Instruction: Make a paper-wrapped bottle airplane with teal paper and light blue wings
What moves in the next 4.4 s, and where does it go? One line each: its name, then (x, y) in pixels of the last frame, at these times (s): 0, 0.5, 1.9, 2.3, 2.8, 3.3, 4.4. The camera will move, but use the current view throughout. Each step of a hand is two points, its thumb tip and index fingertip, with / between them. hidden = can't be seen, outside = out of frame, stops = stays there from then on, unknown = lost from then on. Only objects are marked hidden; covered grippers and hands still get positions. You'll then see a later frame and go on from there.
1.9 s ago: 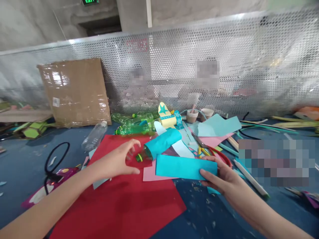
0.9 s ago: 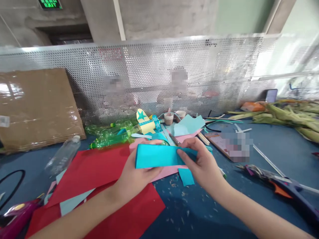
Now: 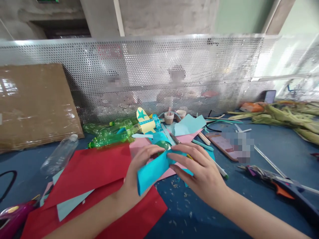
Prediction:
teal paper strip: (160, 166) (160, 162) (190, 171) (180, 175) (180, 158) (182, 174) (153, 148)
teal-wrapped green bottle with wings: (159, 140) (157, 138) (158, 148) (151, 157) stops
scissors with yellow and red handles: (175, 140) (175, 140) (175, 140) (175, 140) (175, 140) (175, 140) (185, 148)
left hand: (161, 161)/(165, 151) (165, 164)/(159, 143) (176, 186)/(171, 174) (170, 163)/(168, 160) (172, 167)/(165, 160) (175, 170)/(182, 176) (167, 157)/(165, 160)
right hand: (175, 164)/(168, 156) (170, 163)/(165, 155) (194, 173)/(197, 174) (186, 182)/(185, 181) (207, 149)/(201, 155) (187, 170)/(186, 181) (184, 152)/(185, 147)

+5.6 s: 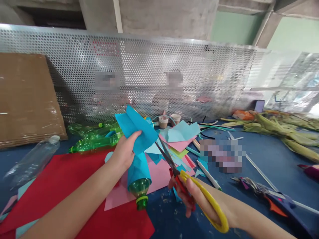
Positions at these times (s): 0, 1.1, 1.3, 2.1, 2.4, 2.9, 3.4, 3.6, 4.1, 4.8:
teal paper strip: (137, 129) (145, 134) (145, 134) (146, 134) (146, 134) (147, 133) (149, 136) (151, 136) (154, 137) (154, 136)
left hand: (143, 130)/(143, 126) (150, 134)/(151, 132) (151, 133)/(151, 131) (154, 134)/(153, 131) (152, 132)/(152, 130) (152, 133)/(150, 129) (155, 136)/(152, 128) (156, 138)/(153, 129) (158, 141)/(155, 132) (158, 139)/(154, 131)
right hand: (183, 182)/(181, 199) (179, 192)/(170, 183) (180, 193)/(170, 181) (183, 187)/(178, 195) (183, 185)/(184, 196) (182, 184)/(185, 195) (181, 187)/(185, 195) (181, 188)/(182, 194) (182, 187)/(182, 192) (180, 184)/(186, 193)

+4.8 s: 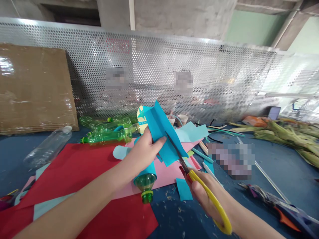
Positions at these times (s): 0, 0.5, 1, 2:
teal paper strip: (163, 133) (161, 134) (168, 139) (170, 140)
left hand: (167, 136)/(163, 128) (160, 127)/(161, 138) (165, 131)/(165, 148) (166, 132)/(166, 146)

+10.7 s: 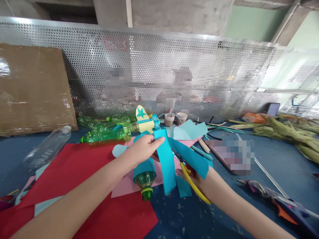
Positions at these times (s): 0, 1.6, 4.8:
teal paper strip: (166, 161) (187, 166) (182, 166)
teal-wrapped green bottle with wings: (144, 167) (148, 164) (127, 153)
left hand: (169, 139)/(161, 150) (132, 171)/(159, 163) (151, 131)/(146, 125)

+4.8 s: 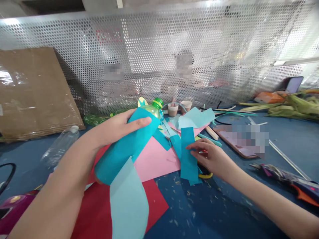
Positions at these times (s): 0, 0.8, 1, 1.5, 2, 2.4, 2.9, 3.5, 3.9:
teal paper strip: (188, 155) (190, 161) (194, 161) (195, 158) (195, 157) (190, 169) (185, 165) stops
teal-wrapped green bottle with wings: (129, 146) (150, 158) (151, 158) (156, 157) (155, 156) (158, 159) (155, 159) (156, 161) (164, 160)
left hand: (151, 121)/(147, 116) (165, 171)/(166, 143) (168, 173)/(169, 145) (173, 173)/(171, 146) (172, 170)/(173, 143) (171, 182)/(174, 145) (168, 178)/(168, 152) (167, 180)/(168, 148) (181, 188)/(175, 136)
right hand: (188, 151)/(187, 151) (189, 151)/(191, 145) (189, 149)/(192, 151) (193, 146)/(192, 145) (195, 151)/(194, 145) (192, 164)/(192, 155) (185, 165)/(184, 153) (187, 164)/(188, 154) (187, 163)/(187, 153)

